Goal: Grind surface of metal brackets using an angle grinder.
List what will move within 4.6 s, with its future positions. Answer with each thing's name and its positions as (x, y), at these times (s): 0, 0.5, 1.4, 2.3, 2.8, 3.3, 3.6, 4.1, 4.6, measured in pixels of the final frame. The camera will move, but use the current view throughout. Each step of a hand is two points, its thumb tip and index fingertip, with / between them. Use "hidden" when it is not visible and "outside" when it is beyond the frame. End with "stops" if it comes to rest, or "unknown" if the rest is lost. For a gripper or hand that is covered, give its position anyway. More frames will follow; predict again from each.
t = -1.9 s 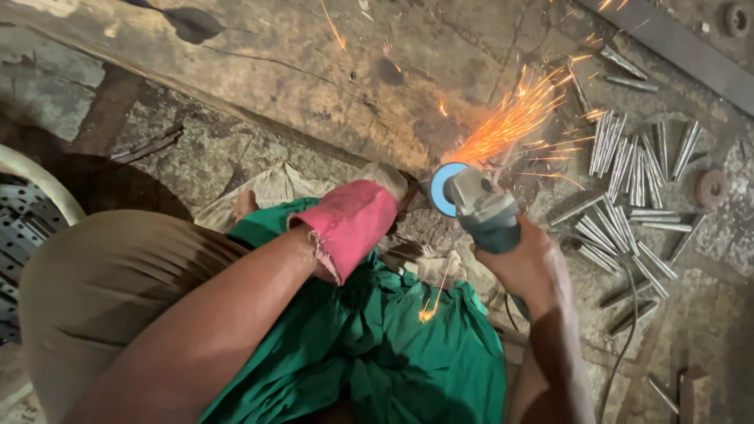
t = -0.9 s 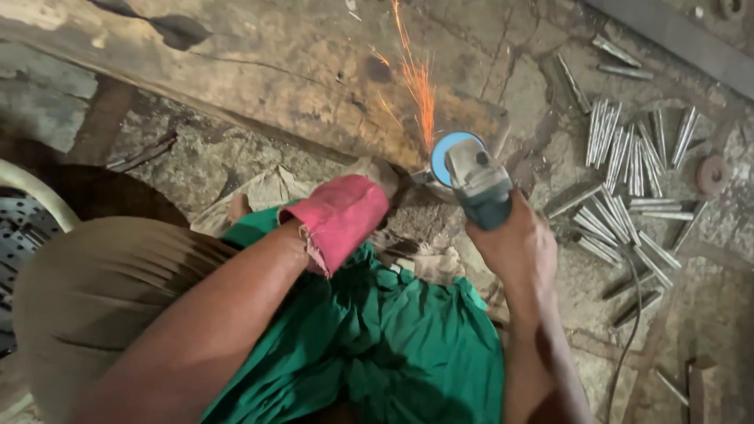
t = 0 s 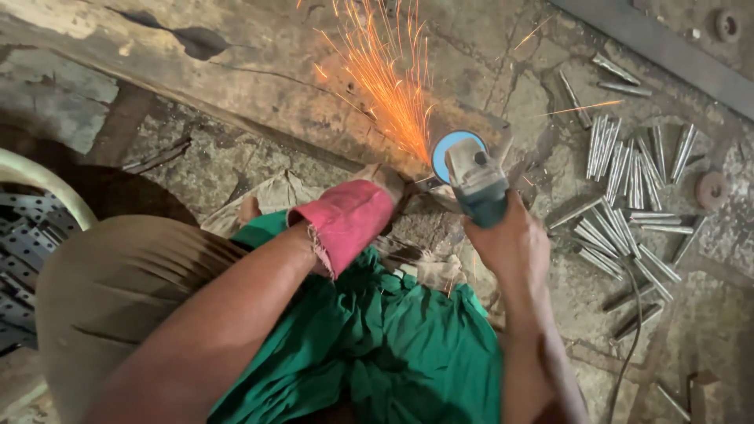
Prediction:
angle grinder with blue disc: (476, 183) (476, 191) (495, 198) (485, 184) (478, 190) (470, 201) (490, 189) (473, 196) (463, 200)
left hand: (374, 213)/(376, 216) (360, 224)/(359, 223) (389, 214)/(391, 208) (390, 198)/(389, 195) (374, 230)/(371, 229) (378, 223)/(369, 230) (368, 215)/(366, 220) (396, 201)/(387, 201) (396, 205)/(386, 202)
right hand: (465, 219)/(502, 197) (466, 230)/(504, 202) (486, 238)/(523, 207) (477, 225)/(517, 193) (475, 234)/(510, 199) (470, 242)/(506, 203) (482, 230)/(520, 198) (469, 238)/(505, 200) (465, 241)/(501, 202)

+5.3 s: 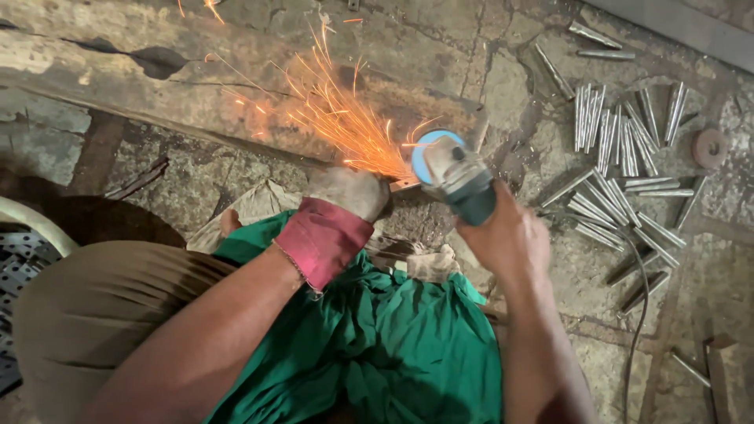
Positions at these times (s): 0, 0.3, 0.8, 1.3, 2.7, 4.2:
angle grinder with blue disc: (461, 180) (485, 180) (479, 185) (477, 187) (487, 178) (480, 179)
left hand: (372, 198)/(365, 199) (365, 194)/(366, 193) (374, 194)/(372, 194) (360, 226)/(354, 231) (346, 229)/(362, 215) (353, 209)/(364, 202)
right hand: (461, 221)/(496, 179) (480, 228)/(517, 187) (472, 230)/(503, 196) (474, 233)/(508, 192) (480, 225)/(514, 188) (477, 221)/(515, 180)

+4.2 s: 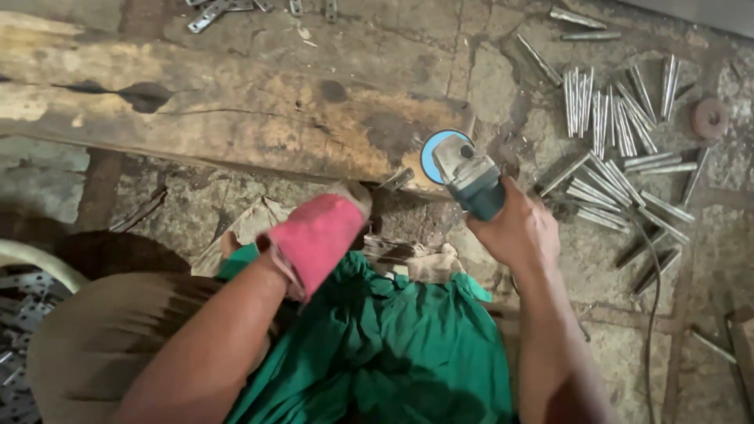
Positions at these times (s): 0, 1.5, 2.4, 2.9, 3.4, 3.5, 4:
angle grinder with blue disc: (469, 177) (455, 167) (455, 188) (485, 202) (457, 202) (463, 206) (462, 210)
small flat metal bracket with holes: (395, 181) (388, 180) (384, 182) (378, 195) stops
left hand: (344, 220)/(355, 212) (334, 223)/(337, 221) (354, 229)/(349, 231) (340, 235)/(339, 239) stops
right hand: (470, 219)/(504, 174) (454, 211)/(488, 171) (456, 232)/(486, 189) (479, 244)/(507, 207) (454, 246)/(474, 211) (457, 249)/(476, 213) (460, 253)/(472, 218)

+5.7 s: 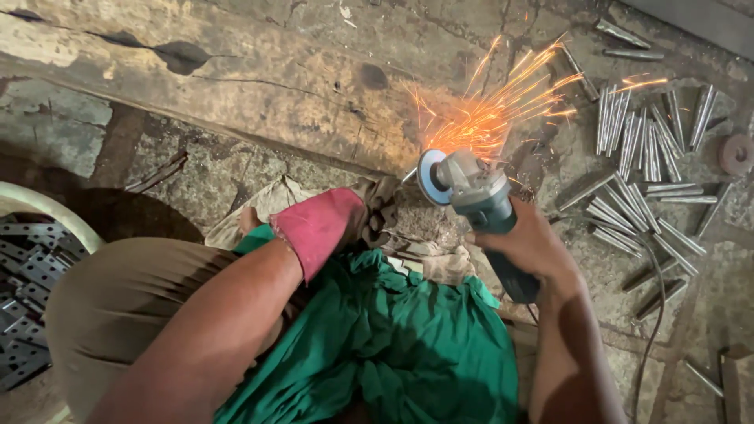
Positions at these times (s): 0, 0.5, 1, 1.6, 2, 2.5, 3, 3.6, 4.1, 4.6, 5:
angle grinder with blue disc: (481, 199) (479, 210) (484, 195) (497, 202) (499, 202) (493, 202) (487, 204) (491, 207) (483, 206) (484, 206) (479, 211)
left hand: (352, 232)/(346, 229) (349, 218)/(345, 218) (369, 218)/(366, 218) (385, 204)/(384, 206) (385, 194)/(384, 198) (362, 191)/(362, 184) (365, 195)/(367, 187) (365, 195)/(364, 186) (360, 201)/(363, 189) (365, 196)/(368, 184) (366, 196)/(365, 186)
right hand: (473, 244)/(480, 214) (475, 251)/(485, 223) (476, 238)/(495, 209) (487, 242)/(509, 213) (492, 242)/(522, 204) (487, 246)/(510, 214) (482, 248)/(503, 212) (486, 252)/(504, 220) (480, 249)/(506, 212) (480, 249)/(503, 211) (484, 253)/(504, 213)

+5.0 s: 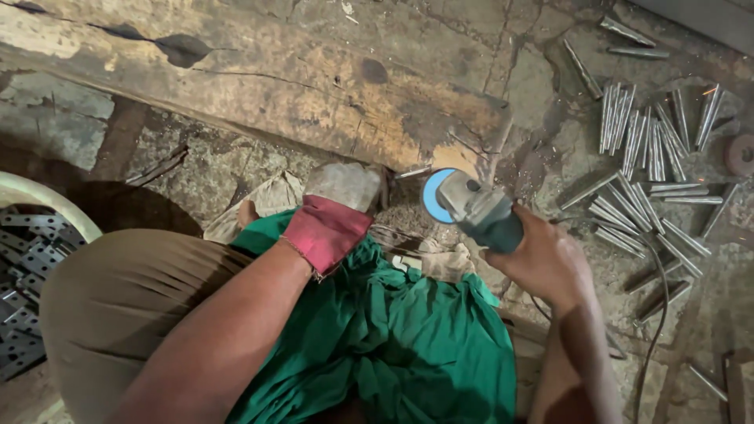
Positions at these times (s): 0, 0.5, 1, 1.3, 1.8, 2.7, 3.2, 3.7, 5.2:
angle grinder with blue disc: (483, 213) (485, 209) (495, 202) (483, 200) (472, 195) (506, 186) (511, 188) (515, 187) (492, 202)
small flat metal bracket with holes: (410, 173) (406, 175) (404, 173) (399, 174) (394, 174) (396, 165) (414, 145) hidden (413, 185)
left hand: (369, 196)/(369, 185) (366, 200)/(369, 187) (377, 190)/(375, 192) (381, 190)/(378, 192) (378, 191)/(374, 192) (366, 204)/(370, 197) (392, 203)/(408, 195) (359, 181)/(357, 186) (372, 241)/(373, 233)
right hand: (487, 256)/(508, 216) (484, 253)/(503, 212) (486, 242)/(513, 212) (476, 246)/(494, 213) (465, 246)/(486, 207) (495, 230)/(526, 194) (502, 233)/(531, 198) (506, 232)/(535, 194) (486, 244)/(506, 214)

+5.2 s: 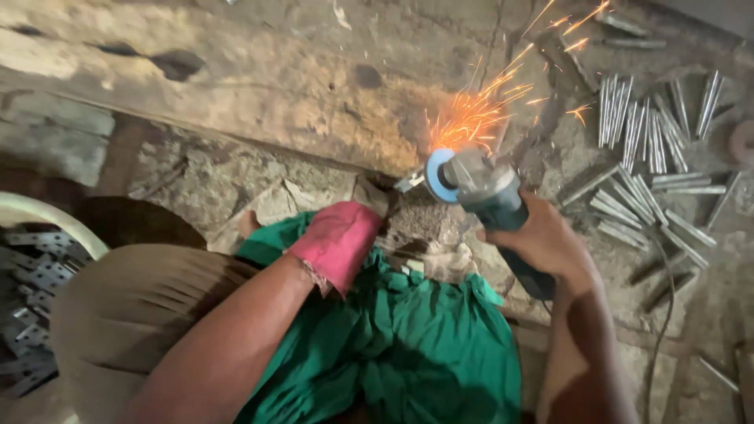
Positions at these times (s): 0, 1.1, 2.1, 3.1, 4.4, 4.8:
angle grinder with blue disc: (490, 196) (498, 196) (491, 201) (475, 181) (488, 164) (481, 163)
small flat metal bracket with holes: (409, 181) (404, 174) (406, 175) (404, 171) (425, 166) (423, 168)
left hand: (369, 239)/(371, 231) (370, 190)/(364, 184) (375, 188)/(385, 196) (349, 222)/(348, 224) (385, 183)/(384, 176) (380, 193)/(380, 185)
right hand: (485, 238)/(505, 206) (491, 239)/(518, 203) (483, 239)/(507, 207) (475, 223)/(512, 176) (482, 210)/(517, 168) (474, 211)/(511, 168)

